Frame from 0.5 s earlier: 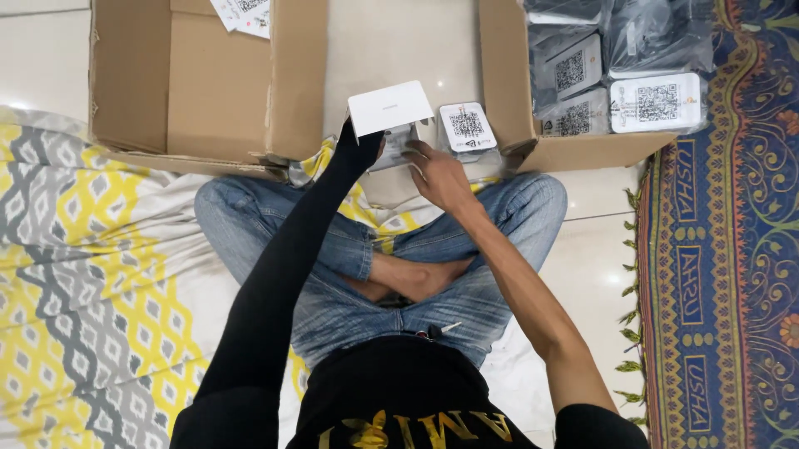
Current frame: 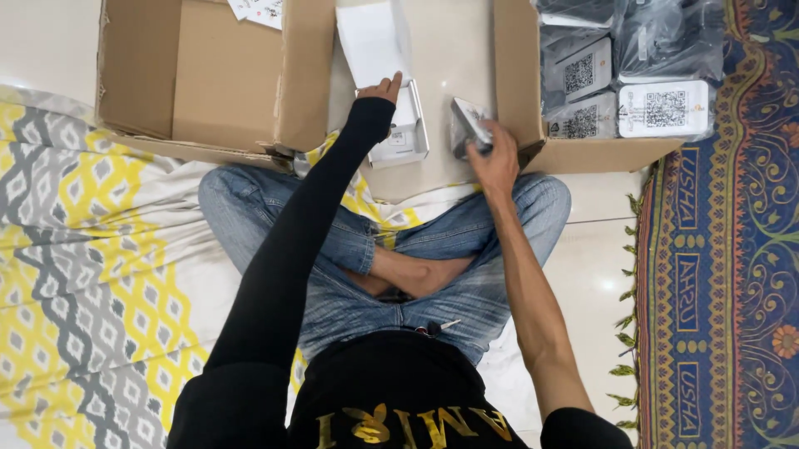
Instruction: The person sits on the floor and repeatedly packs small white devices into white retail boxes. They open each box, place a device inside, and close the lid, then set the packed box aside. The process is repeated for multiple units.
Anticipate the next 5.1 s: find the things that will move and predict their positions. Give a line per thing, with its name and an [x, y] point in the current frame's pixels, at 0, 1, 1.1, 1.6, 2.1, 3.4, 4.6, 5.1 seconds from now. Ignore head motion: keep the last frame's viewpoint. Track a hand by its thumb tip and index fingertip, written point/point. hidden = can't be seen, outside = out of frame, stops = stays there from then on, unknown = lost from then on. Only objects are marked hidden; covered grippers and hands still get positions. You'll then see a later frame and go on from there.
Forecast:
white retail box with flip lid: [391, 110] [382, 96] [382, 96] [383, 88] [348, 105] [348, 105] [394, 161] [393, 168]
white device with QR code: [471, 126] [388, 131] [381, 128] [391, 120] [386, 159] hidden hidden hidden
white QR code card: hidden hidden hidden hidden hidden [370, 164] [397, 191] hidden
left hand: [382, 130]/[395, 77] [373, 146]/[378, 145] [365, 152]/[346, 127] [381, 166]/[370, 110] [364, 165]/[364, 141] [350, 179]/[352, 179] [388, 179]/[359, 123] [388, 200]/[354, 135]
right hand: [470, 144]/[483, 123] [392, 176]/[371, 147] [391, 178]/[366, 146] [403, 158]/[416, 116] [393, 165]/[405, 149] [399, 166]/[400, 166] [416, 165]/[413, 126] [404, 192]/[411, 128]

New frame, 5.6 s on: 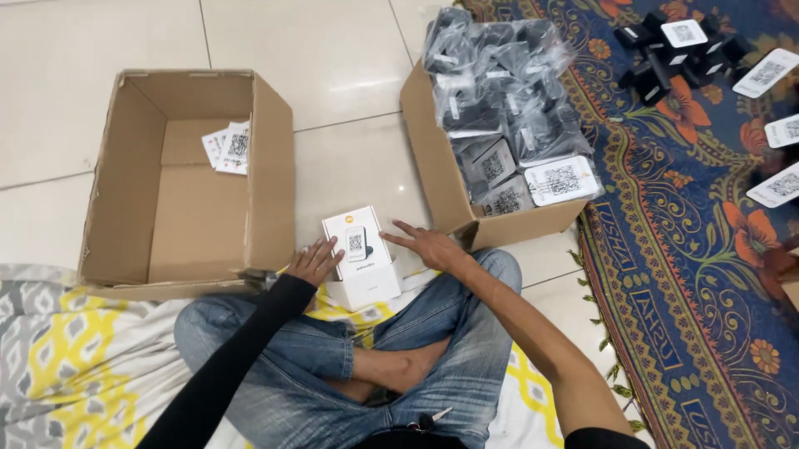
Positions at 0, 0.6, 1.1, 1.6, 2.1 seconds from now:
left hand: [310, 300]/[343, 249] [360, 286]/[348, 254] [358, 290]/[350, 259] [357, 289]/[350, 259] [356, 282]/[340, 252]
right hand: [423, 252]/[383, 234] [390, 282]/[396, 250] [394, 285]/[394, 262] stops

